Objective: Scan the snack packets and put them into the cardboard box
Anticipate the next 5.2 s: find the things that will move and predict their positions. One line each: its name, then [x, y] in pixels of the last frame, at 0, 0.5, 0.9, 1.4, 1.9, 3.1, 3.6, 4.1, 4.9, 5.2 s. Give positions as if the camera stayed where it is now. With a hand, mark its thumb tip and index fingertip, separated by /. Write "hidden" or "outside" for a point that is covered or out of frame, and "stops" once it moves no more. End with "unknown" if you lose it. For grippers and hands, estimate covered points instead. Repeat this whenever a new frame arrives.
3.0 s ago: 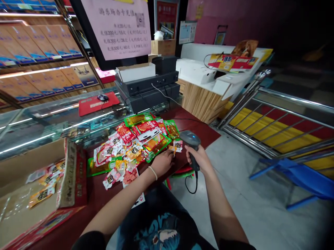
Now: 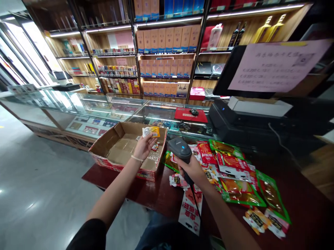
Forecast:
black handheld barcode scanner: [181, 152] [187, 159] [243, 180] outside outside [186, 147] [183, 143] [183, 145] [190, 152] [193, 153]
small orange and white snack packet: [151, 132] [161, 134] [198, 147] [275, 198] [277, 200] [271, 198] stops
small pink and white snack packet: hidden hidden hidden hidden hidden hidden hidden [154, 148] [146, 145] [150, 138]
left hand: [153, 134]/[151, 133] [160, 138]/[160, 135] [202, 151]/[196, 149] [276, 199]/[281, 204] [280, 204]/[289, 207] [145, 140]/[145, 137] [155, 146]/[156, 140] [151, 153]/[155, 147] [149, 147]/[150, 145] [150, 140]/[151, 138]
right hand: [174, 158]/[178, 161] [182, 166]/[184, 160] [236, 184]/[237, 182] outside outside [179, 151]/[183, 158] [176, 146]/[180, 152] [177, 148]/[180, 154] [184, 156]/[188, 164] [186, 158]/[191, 167]

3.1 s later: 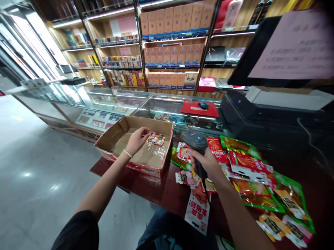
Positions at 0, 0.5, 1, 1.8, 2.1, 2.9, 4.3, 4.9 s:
black handheld barcode scanner: [196, 146] [192, 141] [192, 142] [201, 151] [204, 153] hidden outside [252, 218]
small pink and white snack packet: hidden hidden [159, 144] [152, 139] [155, 132] [193, 140] [252, 219] [250, 219]
left hand: [150, 136]/[150, 133] [160, 141]/[162, 135] [157, 149]/[161, 142] [155, 143]/[156, 140] [156, 135]/[157, 133] [193, 138]/[189, 139] [257, 242]/[264, 234] [167, 167]/[170, 162]
right hand: [187, 149]/[192, 157] [184, 144]/[188, 151] [185, 146]/[189, 153] [193, 156]/[198, 164] [196, 158]/[201, 167] unknown

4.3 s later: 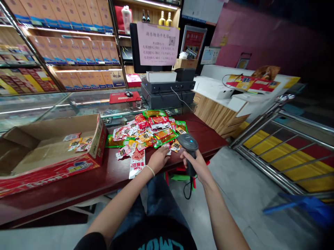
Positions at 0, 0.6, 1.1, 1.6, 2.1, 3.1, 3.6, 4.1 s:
black handheld barcode scanner: [188, 148] [143, 136] [106, 129] [99, 130] [109, 129] [142, 136] [178, 143] [179, 145]
small pink and white snack packet: hidden hidden [76, 142] [89, 142] [66, 119] [109, 128] [157, 152] [160, 154]
left hand: [169, 157]/[171, 151] [82, 142]/[87, 137] [72, 141]/[74, 138] [89, 149]/[88, 145] [61, 120]/[61, 120] [110, 127]/[109, 127] [155, 155]/[160, 153] [158, 157]/[161, 152]
right hand: [184, 152]/[186, 151] [135, 143]/[143, 145] [99, 136]/[109, 135] [93, 137]/[104, 138] [103, 138]/[112, 136] [136, 144]/[141, 143] [173, 147]/[177, 152] [173, 148]/[177, 154]

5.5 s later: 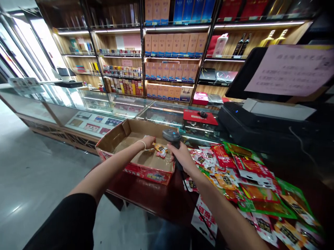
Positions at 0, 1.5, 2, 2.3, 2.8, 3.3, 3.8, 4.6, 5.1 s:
black handheld barcode scanner: [173, 140] [201, 151] [268, 201] [282, 221] outside outside [279, 208] [207, 155] [212, 158]
small orange and white snack packet: [152, 147] [156, 136] [206, 152] [217, 162] [230, 207] [236, 213] [232, 217] stops
small pink and white snack packet: [161, 154] [161, 154] [161, 154] [161, 154] [161, 154] [161, 154] [161, 154] [166, 152] [168, 153]
left hand: [155, 148]/[156, 144] [155, 136]/[153, 138] [199, 151]/[196, 153] [212, 160]/[207, 160] [234, 216]/[237, 215] [245, 229]/[250, 226] [198, 178]/[201, 172] [164, 158]/[168, 150] [168, 154]/[167, 151]
right hand: [166, 145]/[171, 145] [195, 154]/[195, 154] [259, 210]/[259, 204] [271, 230]/[279, 236] outside outside [266, 214]/[271, 226] [200, 161]/[203, 168] [205, 163]/[207, 168]

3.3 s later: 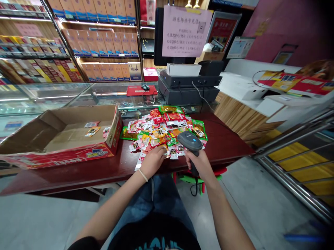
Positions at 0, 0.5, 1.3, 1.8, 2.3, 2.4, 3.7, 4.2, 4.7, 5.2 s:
black handheld barcode scanner: [190, 146] [160, 130] [126, 117] [130, 117] [141, 120] [144, 121] [157, 129] [141, 121] [126, 113] [128, 114]
small pink and white snack packet: [106, 131] [106, 131] [111, 131] [113, 131] [111, 105] [119, 107] [126, 140] stops
left hand: [164, 155]/[168, 152] [118, 135]/[122, 131] [109, 137]/[112, 128] [110, 131]/[110, 130] [104, 109]/[105, 108] [114, 112]/[114, 110] [139, 141]/[137, 135] [94, 116]/[98, 112] [95, 127]/[93, 124] [99, 135]/[97, 132]
right hand: [183, 149]/[188, 157] [153, 136]/[160, 143] [120, 123]/[127, 128] [122, 122]/[130, 126] [134, 126]/[141, 128] [137, 128]/[144, 129] [150, 135]/[157, 141] [134, 128]/[142, 134] [119, 117]/[129, 125] [122, 118]/[129, 124]

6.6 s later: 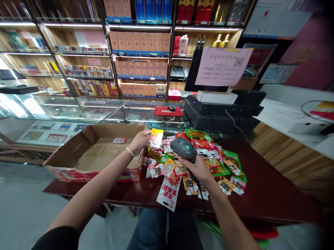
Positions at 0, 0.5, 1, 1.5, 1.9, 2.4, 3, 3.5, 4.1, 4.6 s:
black handheld barcode scanner: [184, 151] [198, 152] [207, 153] [189, 146] [150, 134] [130, 125] [129, 124] [152, 128] [180, 145] [210, 154]
small orange and white snack packet: [157, 138] [168, 140] [173, 146] [168, 145] hidden hidden hidden hidden hidden hidden
small pink and white snack packet: [120, 140] [120, 140] [120, 140] [120, 140] [120, 140] [120, 140] [121, 140] [131, 125] [155, 132] [173, 142]
left hand: [158, 137]/[156, 135] [163, 139]/[166, 139] [166, 145]/[171, 144] [143, 135]/[146, 133] [112, 133]/[115, 131] [115, 140]/[118, 138] [119, 146]/[119, 143] [130, 127]/[132, 125] [154, 135]/[154, 133] [171, 145]/[173, 143]
right hand: [179, 158]/[183, 159] [192, 156]/[194, 160] [199, 157]/[202, 162] [181, 150]/[184, 155] [143, 138]/[148, 141] [126, 131]/[131, 132] [126, 129]/[131, 130] [145, 132]/[152, 132] [174, 152]/[178, 155] [202, 157]/[204, 163]

